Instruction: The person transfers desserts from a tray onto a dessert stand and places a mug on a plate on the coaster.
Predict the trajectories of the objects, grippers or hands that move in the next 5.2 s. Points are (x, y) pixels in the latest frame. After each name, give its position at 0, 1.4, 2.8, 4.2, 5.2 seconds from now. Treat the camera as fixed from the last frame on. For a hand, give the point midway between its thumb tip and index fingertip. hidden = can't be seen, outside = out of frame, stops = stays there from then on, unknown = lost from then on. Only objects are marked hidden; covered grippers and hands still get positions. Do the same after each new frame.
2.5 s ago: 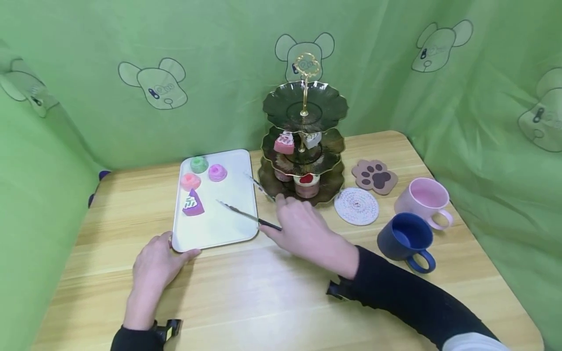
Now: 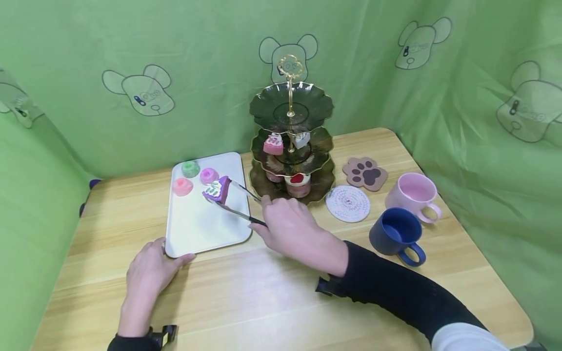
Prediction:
metal tongs with black handle: (248, 207) (325, 175) (326, 175) (238, 191) (226, 187)
purple triangular cake slice: (217, 190) (293, 150) stops
right hand: (261, 211) (334, 184) (338, 189) (247, 200) (234, 194)

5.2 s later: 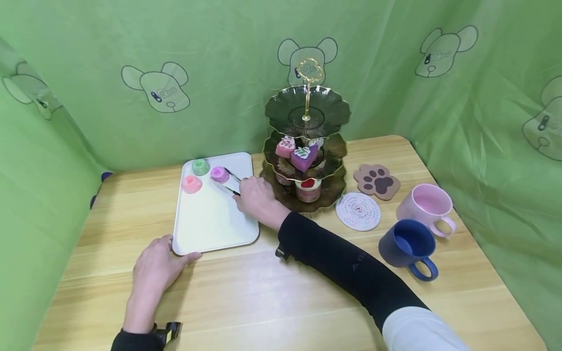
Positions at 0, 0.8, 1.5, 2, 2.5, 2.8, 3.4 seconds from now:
metal tongs with black handle: (236, 187) (240, 188) (291, 151) (353, 136) (362, 124) (355, 118) (348, 113)
lilac round cake: (220, 175) (214, 172) (249, 121) (316, 106) (332, 101) (326, 99) (319, 99)
right hand: (244, 195) (250, 198) (304, 170) (367, 153) (375, 138) (367, 133) (355, 119)

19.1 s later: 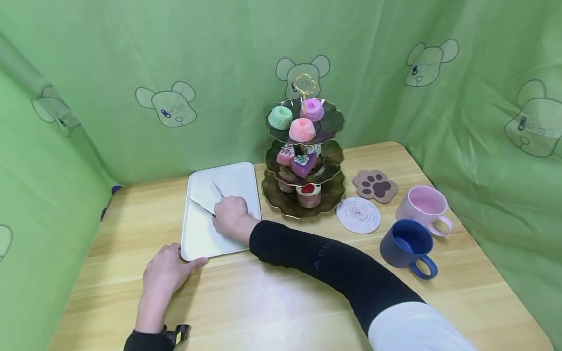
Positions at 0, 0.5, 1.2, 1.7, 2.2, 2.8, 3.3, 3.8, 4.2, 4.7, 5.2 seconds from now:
metal tongs with black handle: (216, 206) (219, 204) (229, 210) stops
round white woven coaster: (358, 215) (358, 215) (358, 215) (358, 215) (358, 212) (335, 231) (295, 246) (290, 249) stops
dark blue mug: (407, 246) (407, 246) (407, 246) (407, 246) (407, 246) (407, 246) (407, 246) (407, 246) (407, 246) (405, 241) (397, 237)
left hand: (198, 257) (199, 256) (193, 247) (220, 221) (253, 217) (250, 213) (242, 205) (241, 204) (237, 205) (233, 207) (234, 209)
right hand: (221, 218) (222, 217) (241, 209) (313, 221) (341, 222) (319, 247) (280, 267) (296, 250) (409, 220) (433, 255) (415, 265)

